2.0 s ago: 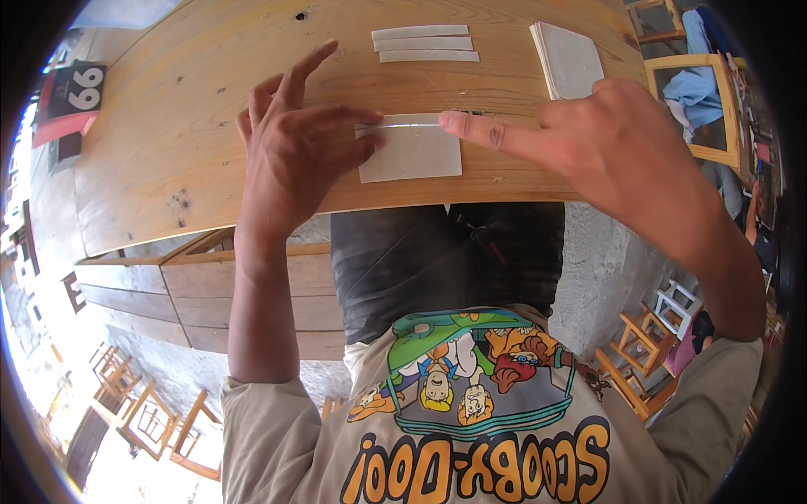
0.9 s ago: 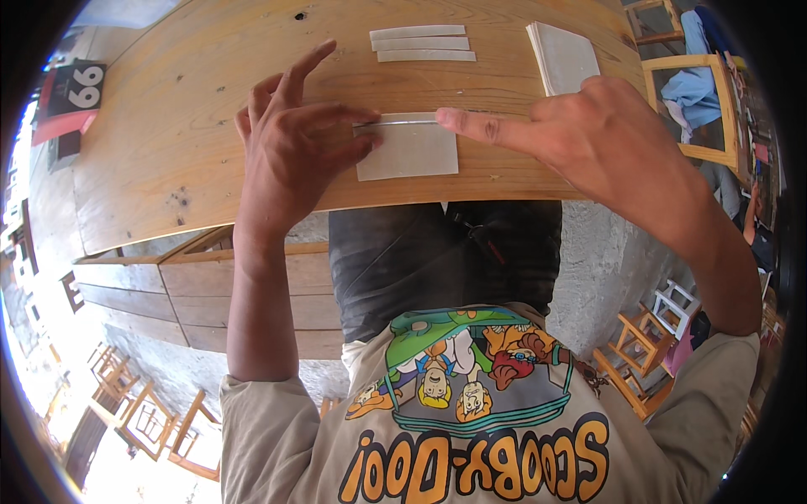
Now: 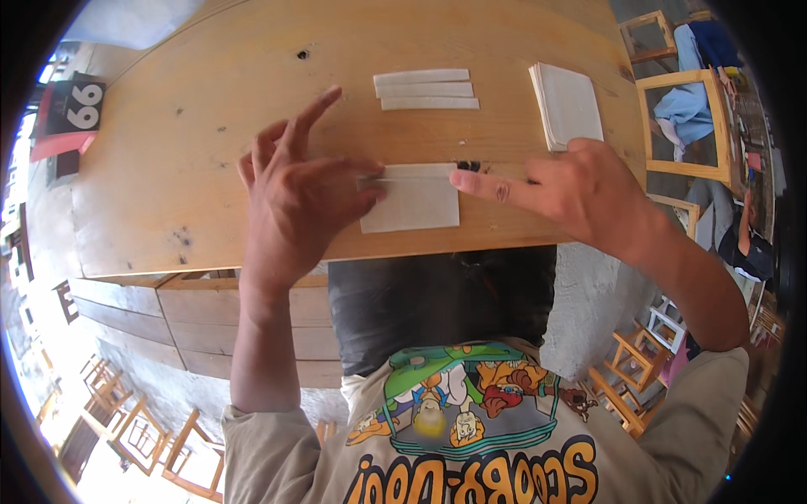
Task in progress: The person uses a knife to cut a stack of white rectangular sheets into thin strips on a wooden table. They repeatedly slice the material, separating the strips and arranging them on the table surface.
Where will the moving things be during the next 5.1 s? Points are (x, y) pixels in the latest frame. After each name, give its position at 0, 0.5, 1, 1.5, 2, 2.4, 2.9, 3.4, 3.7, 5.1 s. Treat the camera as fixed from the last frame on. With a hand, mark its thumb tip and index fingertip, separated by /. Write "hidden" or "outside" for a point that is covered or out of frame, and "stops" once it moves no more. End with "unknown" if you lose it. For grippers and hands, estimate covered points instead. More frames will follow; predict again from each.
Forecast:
large steel kitchen knife: (440, 178) (443, 183) (443, 181) (441, 176) (426, 168) (496, 156) (473, 165) (474, 164) (474, 164) (592, 139)
white rectangular sheet: (411, 200) (411, 200) (411, 200) (411, 200) (411, 200) (411, 200) (411, 200) (411, 200) (411, 200) (420, 183)
left hand: (367, 197)/(369, 170) (364, 209)/(369, 172) (365, 208)/(368, 172) (367, 198)/(364, 171) (370, 191)/(366, 162) (371, 184)/(367, 160) (368, 182)/(365, 159) (369, 184)/(365, 160) (370, 182)/(366, 161) (418, 202)/(418, 156)
right hand: (533, 179)/(454, 174) (521, 187)/(458, 180) (519, 183)/(453, 184) (523, 174)/(455, 175) (539, 160)/(445, 163) (561, 184)/(515, 158) (546, 178)/(493, 168) (552, 168)/(495, 165) (551, 168)/(495, 163) (594, 155)/(601, 104)

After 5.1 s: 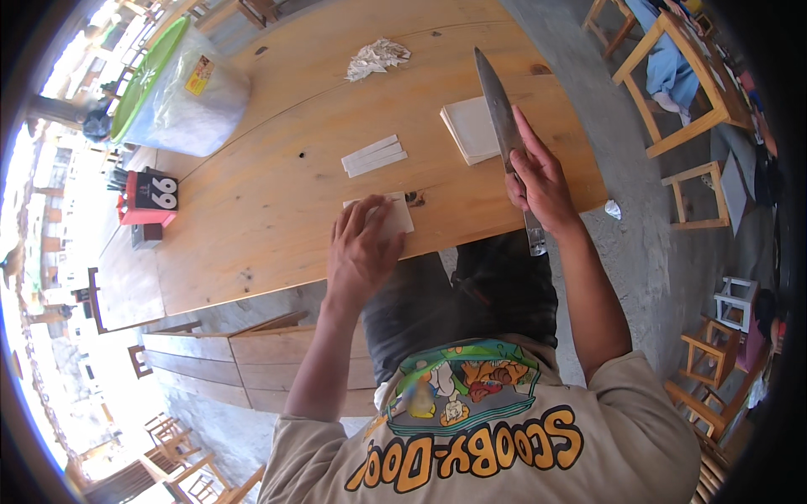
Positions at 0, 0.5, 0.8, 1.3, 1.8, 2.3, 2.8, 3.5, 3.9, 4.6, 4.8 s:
large steel kitchen knife: (508, 141) (449, 180) (478, 146) (494, 129) (409, 220) (409, 233) (409, 237) (407, 236) (409, 238) (415, 235) (414, 233)
white rectangular sheet: (388, 218) (397, 229) (402, 237) (403, 235) (396, 235) stops
thin white strip: (375, 198) (379, 191) (377, 180) (379, 168) stops
left hand: (398, 234)/(389, 202) (403, 244)/(404, 208) (415, 224)/(399, 189) (418, 249)/(412, 220) (413, 256)/(409, 241) stops
right hand: (509, 152)/(509, 109) (477, 195)/(448, 166) (485, 161)/(474, 122) (499, 151)/(492, 104) (470, 233)/(414, 221) (470, 234)/(417, 229) (468, 243)/(417, 233) (478, 240)/(420, 234) (479, 241)/(421, 235) (469, 240)/(419, 232) (470, 239)/(419, 230)

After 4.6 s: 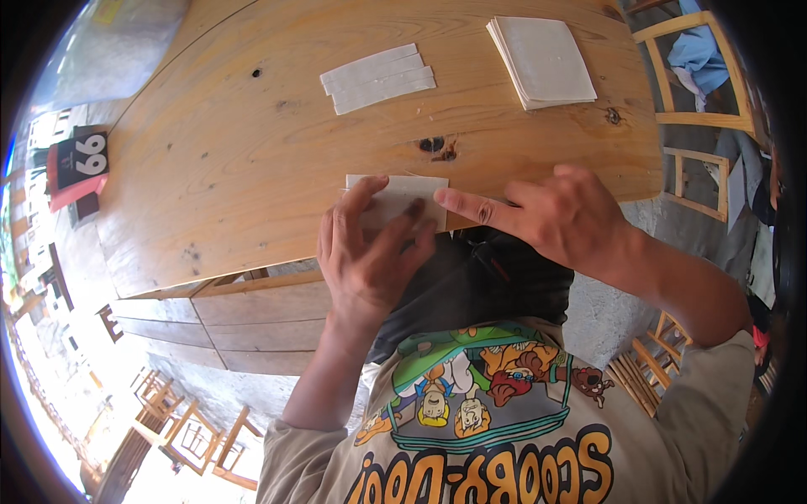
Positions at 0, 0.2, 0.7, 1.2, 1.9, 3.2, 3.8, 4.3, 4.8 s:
large steel kitchen knife: (429, 195) (427, 192) (503, 135) (583, 150) (591, 201) (472, 207) stops
white rectangular sheet: (397, 203) (397, 203) (406, 201) (419, 199) (398, 199) stops
thin white strip: hidden hidden (399, 164) (398, 143) (390, 108) stops
left hand: (417, 224)/(417, 205) (419, 223)/(417, 203) (419, 214)/(409, 196) (439, 195)/(420, 152) (417, 221)/(422, 203) (414, 235)/(418, 219) (424, 218)/(417, 228) (420, 218)/(412, 231) (420, 220)/(410, 231)
right hand: (501, 209)/(437, 193) (504, 207)/(438, 190) (539, 186)/(508, 109) (583, 195)/(561, 135) (591, 234)/(562, 248) (523, 214)/(538, 214) (526, 228)/(542, 233) (517, 232)/(525, 222) (512, 221)/(510, 208)

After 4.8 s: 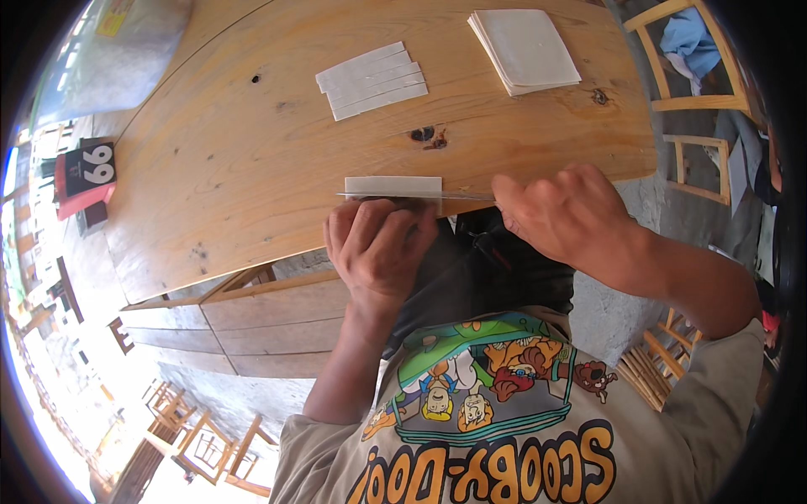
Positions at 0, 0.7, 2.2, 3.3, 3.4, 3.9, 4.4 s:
large steel kitchen knife: (464, 198) (465, 196) (467, 185) (538, 164) (539, 164) (462, 194) (458, 200)
left hand: (419, 211)/(409, 221) (430, 120)/(429, 63) (358, 94)/(369, 35) (448, 162)/(406, 107) (444, 165)/(406, 111) (410, 240)/(424, 211) (419, 241)/(427, 212)
right hand: (508, 205)/(504, 192) (518, 209)/(510, 196) (495, 197)/(512, 187) (558, 203)/(541, 213) (558, 201)/(541, 210) (500, 212)/(516, 211) (498, 212)/(515, 209)

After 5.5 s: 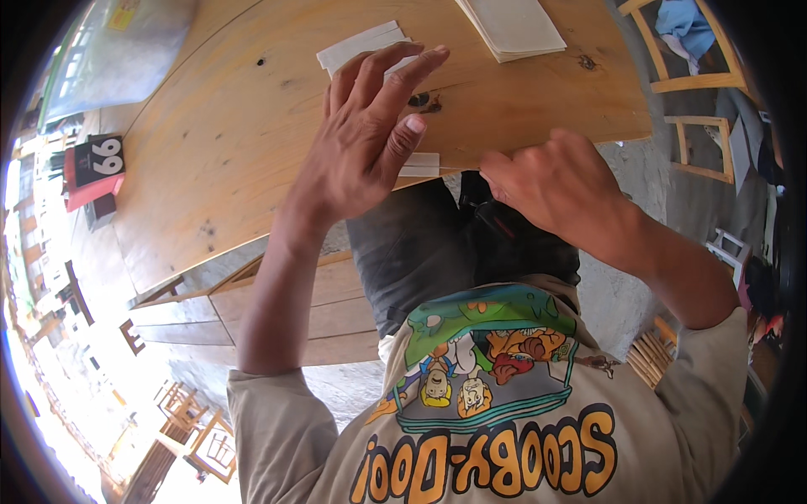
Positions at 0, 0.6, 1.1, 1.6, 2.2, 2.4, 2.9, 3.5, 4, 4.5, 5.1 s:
large steel kitchen knife: (456, 168) (455, 165) (455, 165) (452, 160) (448, 147) (448, 149) (440, 146) (535, 84) (542, 58) stops
thin white strip: hidden hidden hidden hidden hidden hidden (392, 154) (394, 152) (391, 112) (378, 98) (350, 73)
left hand: (427, 114)/(432, 51) (436, 117)/(452, 65) (435, 117)/(451, 67) (430, 115)/(451, 66) (284, 104)/(295, 75) (306, 145)/(296, 125) (320, 190)/(303, 176) (410, 196)/(404, 154) (430, 168)/(408, 114) (430, 148)/(397, 100) (409, 196)/(414, 164)
right hand: (496, 176)/(508, 175) (498, 172)/(509, 170) (488, 173)/(503, 169) (492, 167)/(505, 165) (487, 153)/(504, 154) (490, 156)/(506, 159) (493, 156)/(506, 147) (555, 113)/(552, 144) (561, 87)/(553, 122) stops

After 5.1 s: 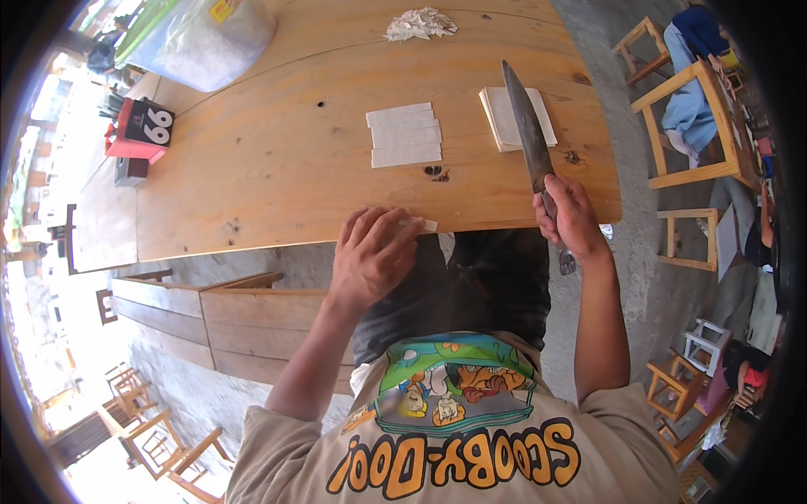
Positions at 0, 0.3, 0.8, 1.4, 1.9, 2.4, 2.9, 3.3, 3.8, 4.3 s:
large steel kitchen knife: (536, 149) (521, 151) (461, 148) (401, 200) (398, 207) (399, 202) (400, 201) (397, 200) (380, 192) (371, 186)
white rectangular sheet: (416, 226) (364, 212) (320, 205) (357, 197) (372, 215) stops
thin white strip: (406, 136) (406, 136) (411, 117) (423, 109) stops
thin white strip: (406, 145) (406, 145) (416, 124) (425, 115) stops
thin white strip: (406, 152) (406, 152) (424, 130) (429, 120) stops
left hand: (408, 246)/(419, 220) (366, 233)/(369, 208) (332, 224)/(327, 197) (352, 221)/(355, 204) (368, 224)/(367, 206) (367, 227)/(365, 203) (367, 228)/(364, 206) (364, 228)/(365, 209) (364, 224)/(364, 207) (368, 220)/(363, 206)
right hand: (547, 172)/(538, 203) (532, 178)/(528, 207) (487, 162)/(505, 168) (446, 237)/(412, 188) (442, 245)/(408, 198) (460, 239)/(410, 201) (467, 229)/(411, 201) (462, 229)/(407, 197) (446, 222)/(392, 188) (433, 215)/(383, 181)

